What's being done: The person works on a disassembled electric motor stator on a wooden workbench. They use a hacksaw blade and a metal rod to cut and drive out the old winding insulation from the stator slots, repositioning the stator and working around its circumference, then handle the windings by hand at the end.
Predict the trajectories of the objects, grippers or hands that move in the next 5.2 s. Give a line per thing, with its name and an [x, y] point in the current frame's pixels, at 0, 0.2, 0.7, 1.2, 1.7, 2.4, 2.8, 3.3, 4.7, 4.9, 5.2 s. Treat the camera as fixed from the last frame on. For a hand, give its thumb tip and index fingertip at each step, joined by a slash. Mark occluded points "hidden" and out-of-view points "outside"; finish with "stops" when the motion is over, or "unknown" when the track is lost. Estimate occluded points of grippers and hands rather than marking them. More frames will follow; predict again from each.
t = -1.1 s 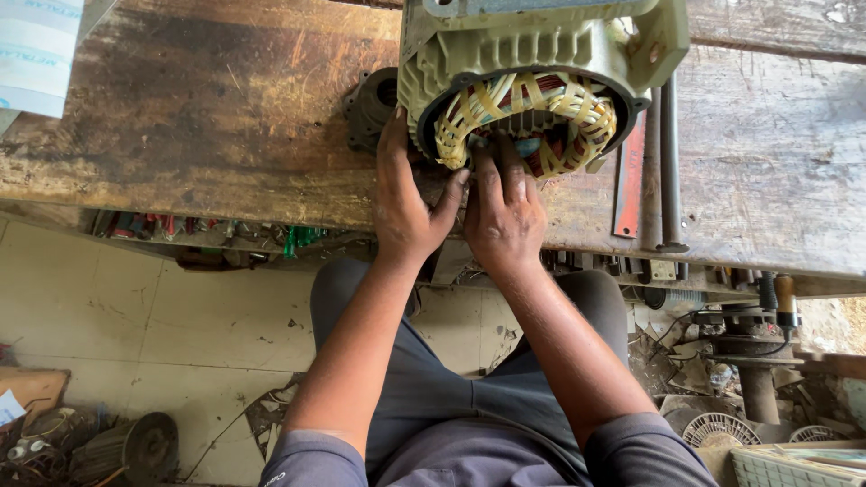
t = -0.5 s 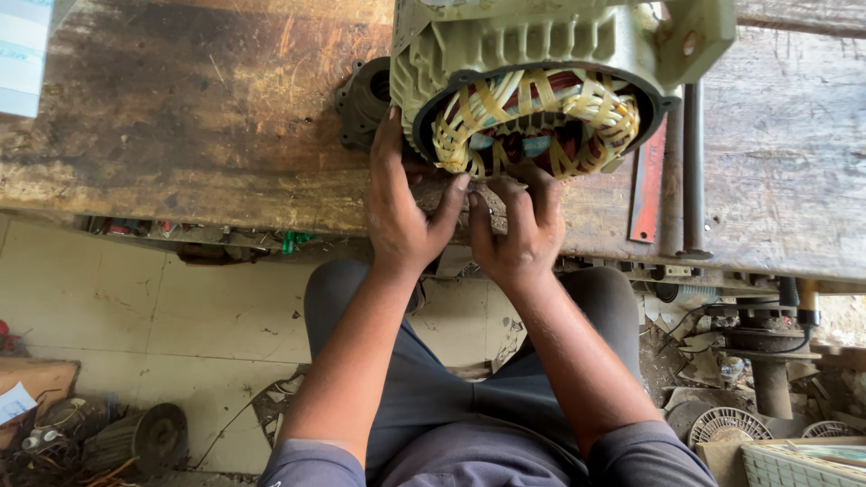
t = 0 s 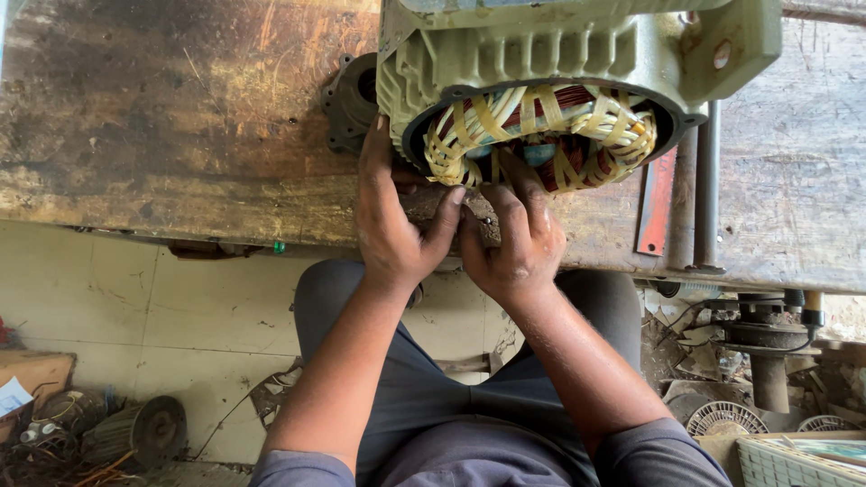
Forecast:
right hand: [476, 213]/[492, 180] [474, 211]/[497, 169] [475, 209]/[496, 165] [472, 205]/[493, 163] [472, 206]/[493, 162] [483, 196]/[497, 161] [472, 199]/[503, 159] [467, 205]/[495, 154] [465, 206]/[490, 154] [466, 205]/[489, 156] [468, 212]/[485, 175]

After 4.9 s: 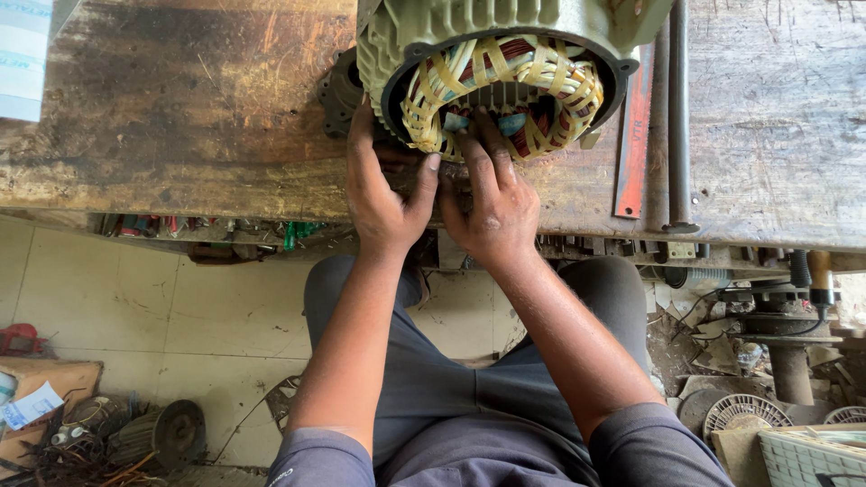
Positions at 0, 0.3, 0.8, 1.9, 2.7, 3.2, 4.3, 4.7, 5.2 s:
green finned motor stator with windings: [499, 54] [499, 54] [496, 49] [549, 44] [560, 12] stops
dark round motor end cover: [352, 92] [352, 92] [352, 92] [386, 89] [396, 86] stops
left hand: [434, 153]/[365, 100] [432, 154]/[366, 102] [423, 145]/[363, 91] [364, 81]/[360, 58] [504, 191]/[502, 161] [508, 206]/[518, 148] [494, 193]/[504, 136] [497, 196]/[505, 140] [498, 192]/[508, 132]
right hand: [452, 181]/[468, 130] [453, 185]/[465, 147] outside [705, 27]/outside [532, 189]/[541, 163] [528, 193]/[538, 150] [505, 173]/[520, 127] [510, 184]/[521, 130] [510, 172]/[525, 122]

